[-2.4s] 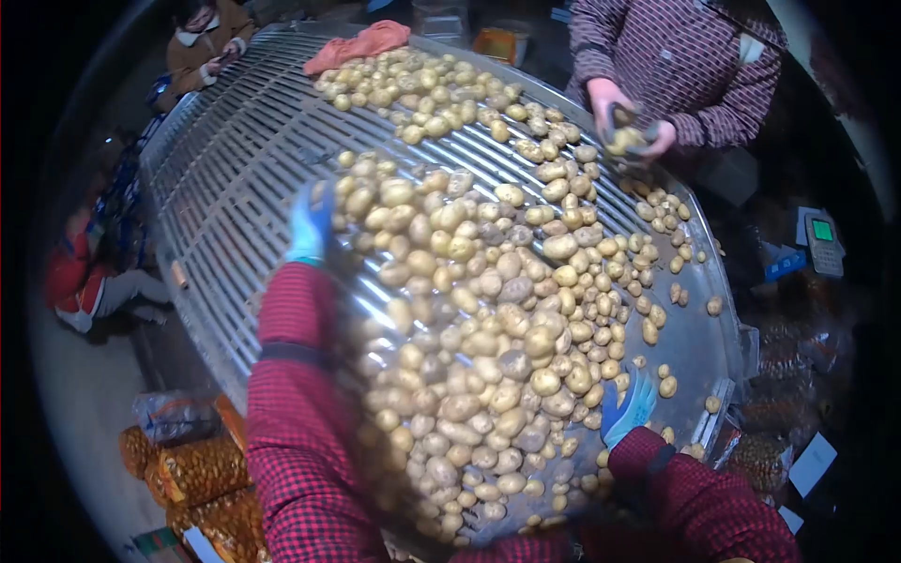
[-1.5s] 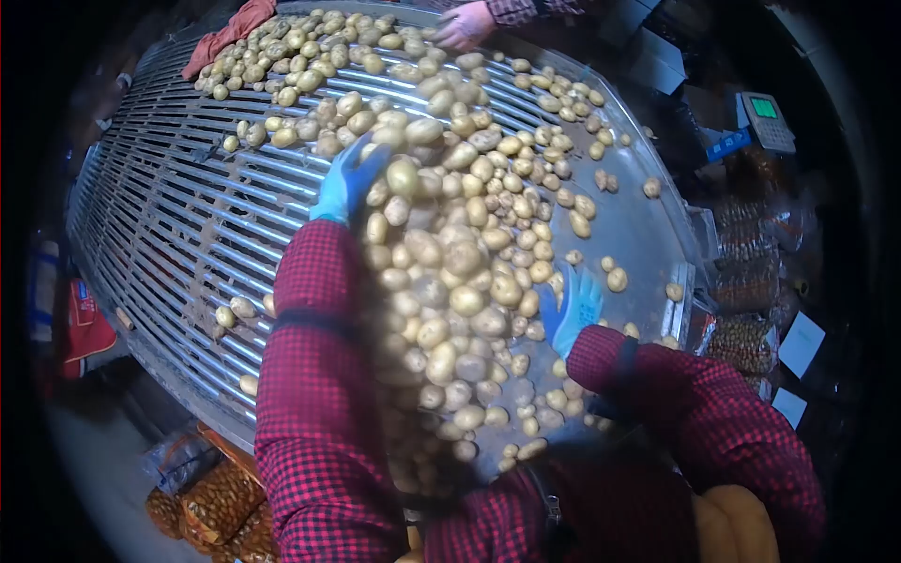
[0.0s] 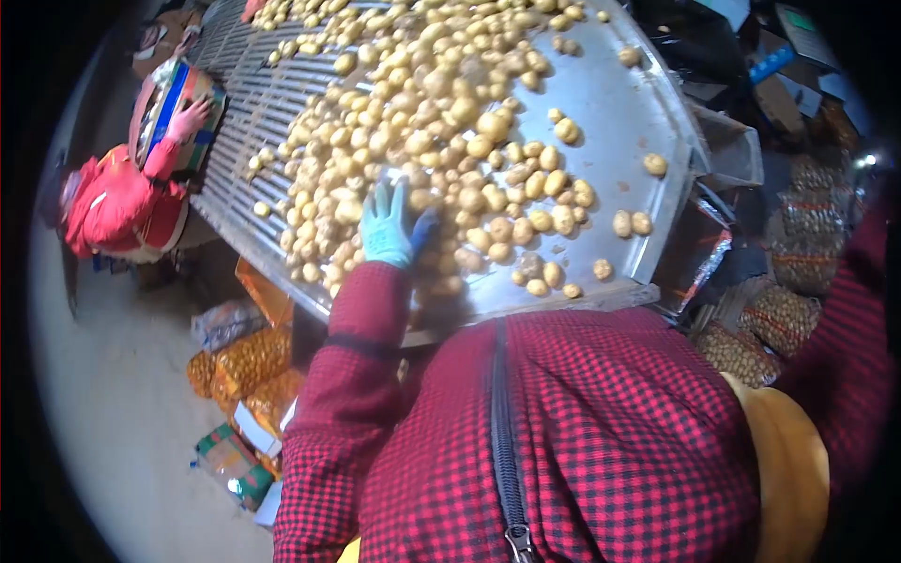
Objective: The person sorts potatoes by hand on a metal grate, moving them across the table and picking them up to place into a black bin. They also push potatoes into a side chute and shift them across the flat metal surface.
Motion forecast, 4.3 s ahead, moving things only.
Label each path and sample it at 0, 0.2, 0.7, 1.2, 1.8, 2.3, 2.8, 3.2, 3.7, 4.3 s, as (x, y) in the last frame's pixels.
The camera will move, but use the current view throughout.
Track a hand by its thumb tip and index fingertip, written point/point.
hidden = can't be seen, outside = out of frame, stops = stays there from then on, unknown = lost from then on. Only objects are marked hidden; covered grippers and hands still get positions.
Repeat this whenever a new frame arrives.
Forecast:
pile of potatoes: (408, 148) (413, 162) (411, 128) (404, 139) (413, 136) (377, 149) stops
handful of potatoes: hidden hidden hidden hidden hidden (442, 272) (444, 296) (355, 372) hidden hidden
left hand: (431, 214)/(401, 177) (429, 221)/(401, 185) (430, 226)/(415, 191) (478, 233)/(479, 204) (484, 253)/(487, 234) (429, 280)/(435, 253) (391, 289)/(430, 264) (318, 368)/(338, 348) (314, 372)/(321, 363) (413, 229)/(392, 220)
right hand: (570, 67)/(572, 58) (569, 77)/(572, 69) (576, 103)/(577, 92) (594, 100)/(591, 92) (541, 89)/(534, 73) (556, 130)/(544, 122) (431, 249)/(421, 237) (424, 237)/(405, 222) (444, 255)/(423, 241) (454, 253)/(455, 235)

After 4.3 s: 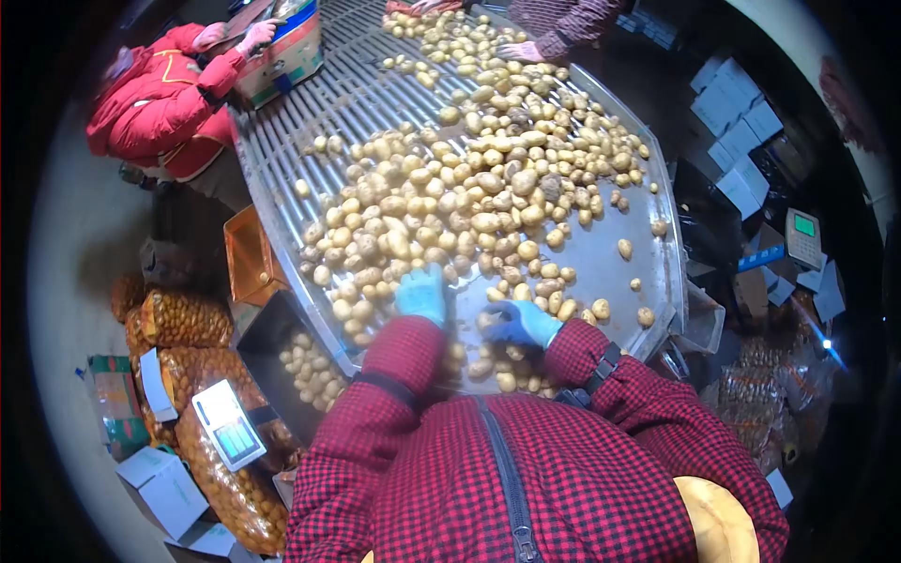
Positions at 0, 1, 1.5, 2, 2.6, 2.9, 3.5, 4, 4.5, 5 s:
handful of potatoes: hidden (454, 316) (434, 325) (292, 373) hidden hidden hidden hidden hidden hidden
handful of potatoes: hidden hidden hidden hidden hidden hidden (335, 333) (301, 372) hidden hidden
left hand: (446, 290)/(431, 273) (462, 336)/(426, 292) (452, 339)/(429, 296) (260, 384)/(284, 358) (411, 283)/(402, 223) (425, 279)/(434, 259) (310, 328)/(331, 307) (267, 372)/(286, 348) (270, 373)/(284, 364) (330, 263)/(323, 239)
right hand: (487, 326)/(485, 312) (486, 291)/(464, 285) (461, 324)/(448, 303) (502, 305)/(499, 281) (506, 305)/(500, 284) (505, 304)/(500, 284) (504, 305)/(497, 285) (504, 303)/(498, 283) (382, 290)/(360, 270) (383, 295)/(378, 287)

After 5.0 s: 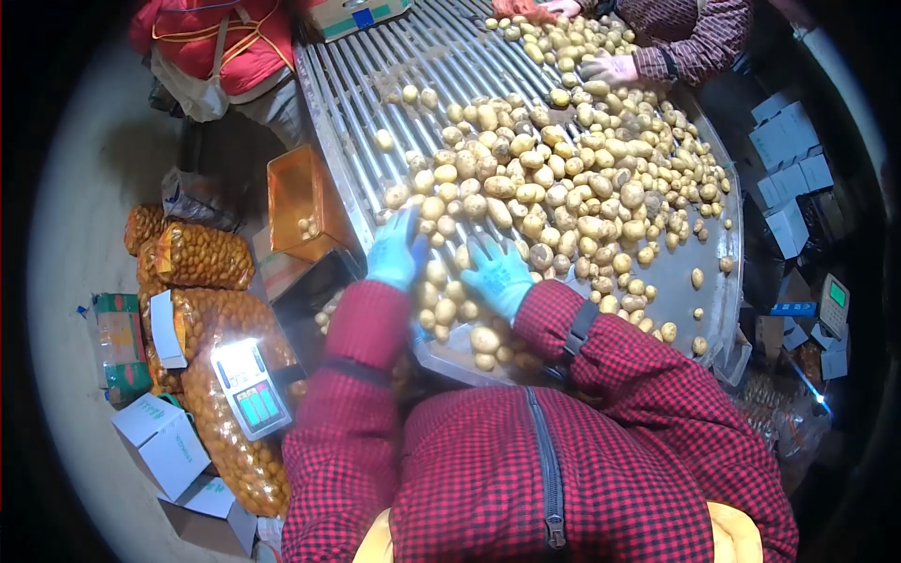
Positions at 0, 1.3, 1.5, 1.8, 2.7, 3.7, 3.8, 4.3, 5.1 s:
pile of potatoes: (556, 183) (579, 177) stops
handful of potatoes: hidden (452, 339) (369, 371) hidden hidden hidden hidden hidden hidden
yellow potato: hidden hidden hidden hidden hidden (555, 305) (554, 301) (546, 237) hidden
left hand: (421, 238)/(415, 208) (443, 336)/(459, 309) (331, 353)/(361, 334) (321, 334)/(325, 328) (483, 305)/(475, 285) (419, 185)/(408, 173) (425, 181)/(414, 163) (470, 227)/(472, 219) (302, 266)/(336, 261)
right hand: (477, 284)/(469, 273) (519, 307)/(508, 284) (514, 326)/(503, 301) (501, 362)/(469, 343) (498, 358)/(484, 335) (557, 280)/(540, 288) (557, 274)/(539, 283) (548, 237)/(539, 222) (530, 240)/(524, 215)

